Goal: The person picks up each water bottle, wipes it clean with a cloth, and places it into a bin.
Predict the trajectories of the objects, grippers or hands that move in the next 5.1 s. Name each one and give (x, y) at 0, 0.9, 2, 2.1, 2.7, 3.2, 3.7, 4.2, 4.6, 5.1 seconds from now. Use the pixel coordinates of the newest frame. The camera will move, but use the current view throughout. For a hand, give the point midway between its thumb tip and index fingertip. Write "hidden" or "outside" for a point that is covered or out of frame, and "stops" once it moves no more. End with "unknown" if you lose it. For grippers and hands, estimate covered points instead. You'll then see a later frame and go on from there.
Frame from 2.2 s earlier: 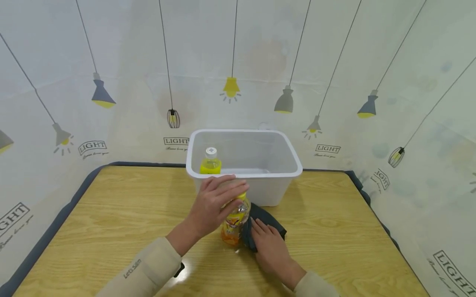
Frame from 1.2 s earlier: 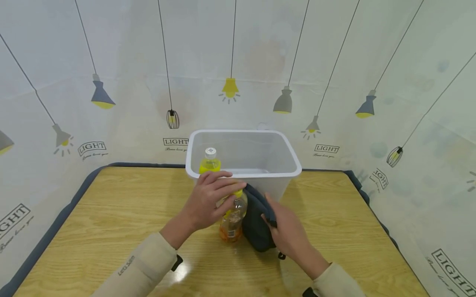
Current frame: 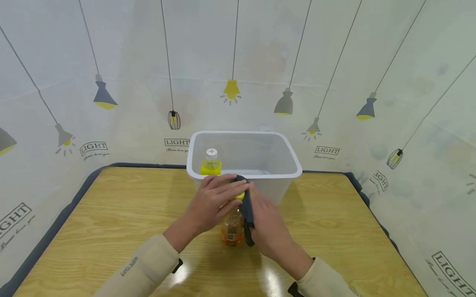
dark gray folded cloth: (248, 211) (252, 220) (253, 230) (253, 232) (250, 217) (252, 220) (264, 230) (268, 229) (254, 229) (252, 218)
right hand: (250, 197) (256, 215) (246, 217) (245, 213) (246, 196) (255, 205) (251, 227) (250, 231) (247, 210) (249, 196)

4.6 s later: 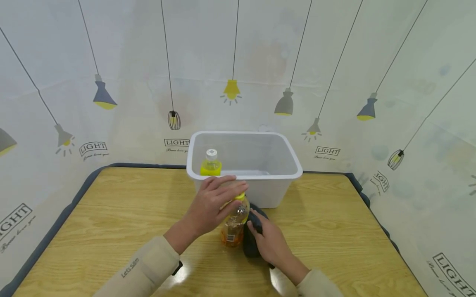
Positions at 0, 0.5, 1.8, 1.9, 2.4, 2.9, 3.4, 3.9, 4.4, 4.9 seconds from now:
dark gray folded cloth: (254, 230) (252, 219) (263, 229) (262, 229) (258, 224) (279, 220) (276, 218) (255, 218) (248, 217) (250, 217)
right hand: (248, 210) (249, 197) (251, 234) (252, 233) (264, 213) (286, 201) (284, 198) (256, 197) (254, 201) (255, 205)

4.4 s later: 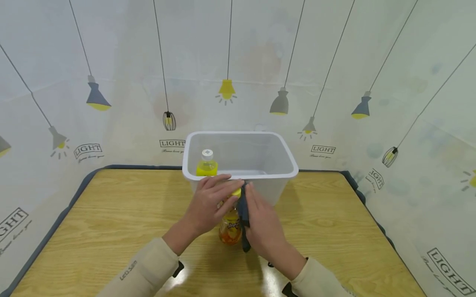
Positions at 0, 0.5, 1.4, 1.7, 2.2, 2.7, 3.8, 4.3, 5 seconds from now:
dark gray folded cloth: (244, 216) (247, 217) (260, 229) (259, 226) (251, 216) (246, 215) (263, 228) (265, 227) (252, 219)
right hand: (250, 200) (251, 205) (249, 227) (252, 224) (249, 200) (250, 201) (248, 227) (249, 228) (247, 201)

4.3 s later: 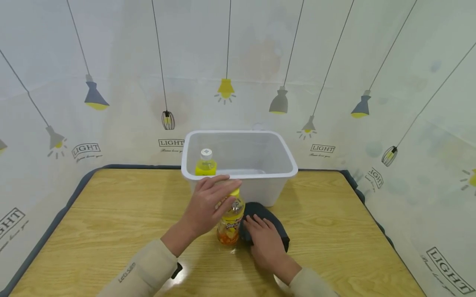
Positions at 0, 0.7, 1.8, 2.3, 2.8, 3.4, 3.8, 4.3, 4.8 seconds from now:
dark gray folded cloth: (264, 227) (251, 219) (261, 229) (263, 226) (255, 222) (252, 215) (248, 215) stops
right hand: (248, 228) (246, 200) (248, 232) (251, 229) (264, 215) (255, 196) (248, 196) (251, 202) (254, 209)

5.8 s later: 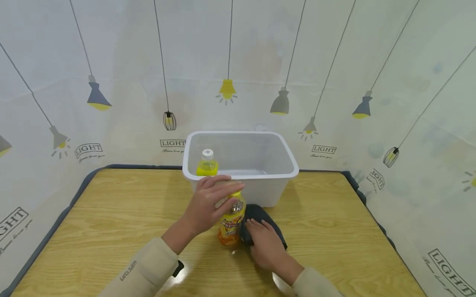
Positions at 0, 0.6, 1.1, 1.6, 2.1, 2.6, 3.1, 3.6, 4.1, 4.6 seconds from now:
dark gray folded cloth: (261, 227) (252, 216) (246, 217) (248, 229) (262, 228) (252, 232) (252, 217) (249, 217) (249, 222) (262, 229)
right hand: (249, 227) (249, 200) (251, 202) (251, 221) (248, 228) (243, 217) (248, 196) (254, 202) (256, 212) (250, 229)

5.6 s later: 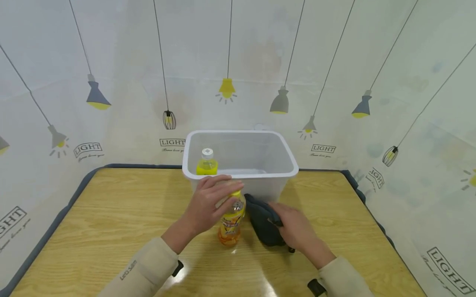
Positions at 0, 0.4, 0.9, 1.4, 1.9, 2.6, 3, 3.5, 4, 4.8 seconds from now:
orange drink bottle with yellow cap: (231, 219) (231, 220) (232, 219) (232, 220) (232, 219) (232, 220) (238, 213) (248, 176) (244, 126) (234, 157)
dark gray folded cloth: (266, 221) (299, 216) (323, 212) (313, 227) (311, 231) stops
left hand: (241, 190) (241, 190) (241, 190) (241, 190) (241, 191) (242, 194) (246, 184) (251, 142) (240, 98) (239, 135)
right hand: (268, 209) (305, 195) (326, 201) (290, 228) (285, 235) (288, 219) (298, 193) (302, 171) (292, 163) (282, 167)

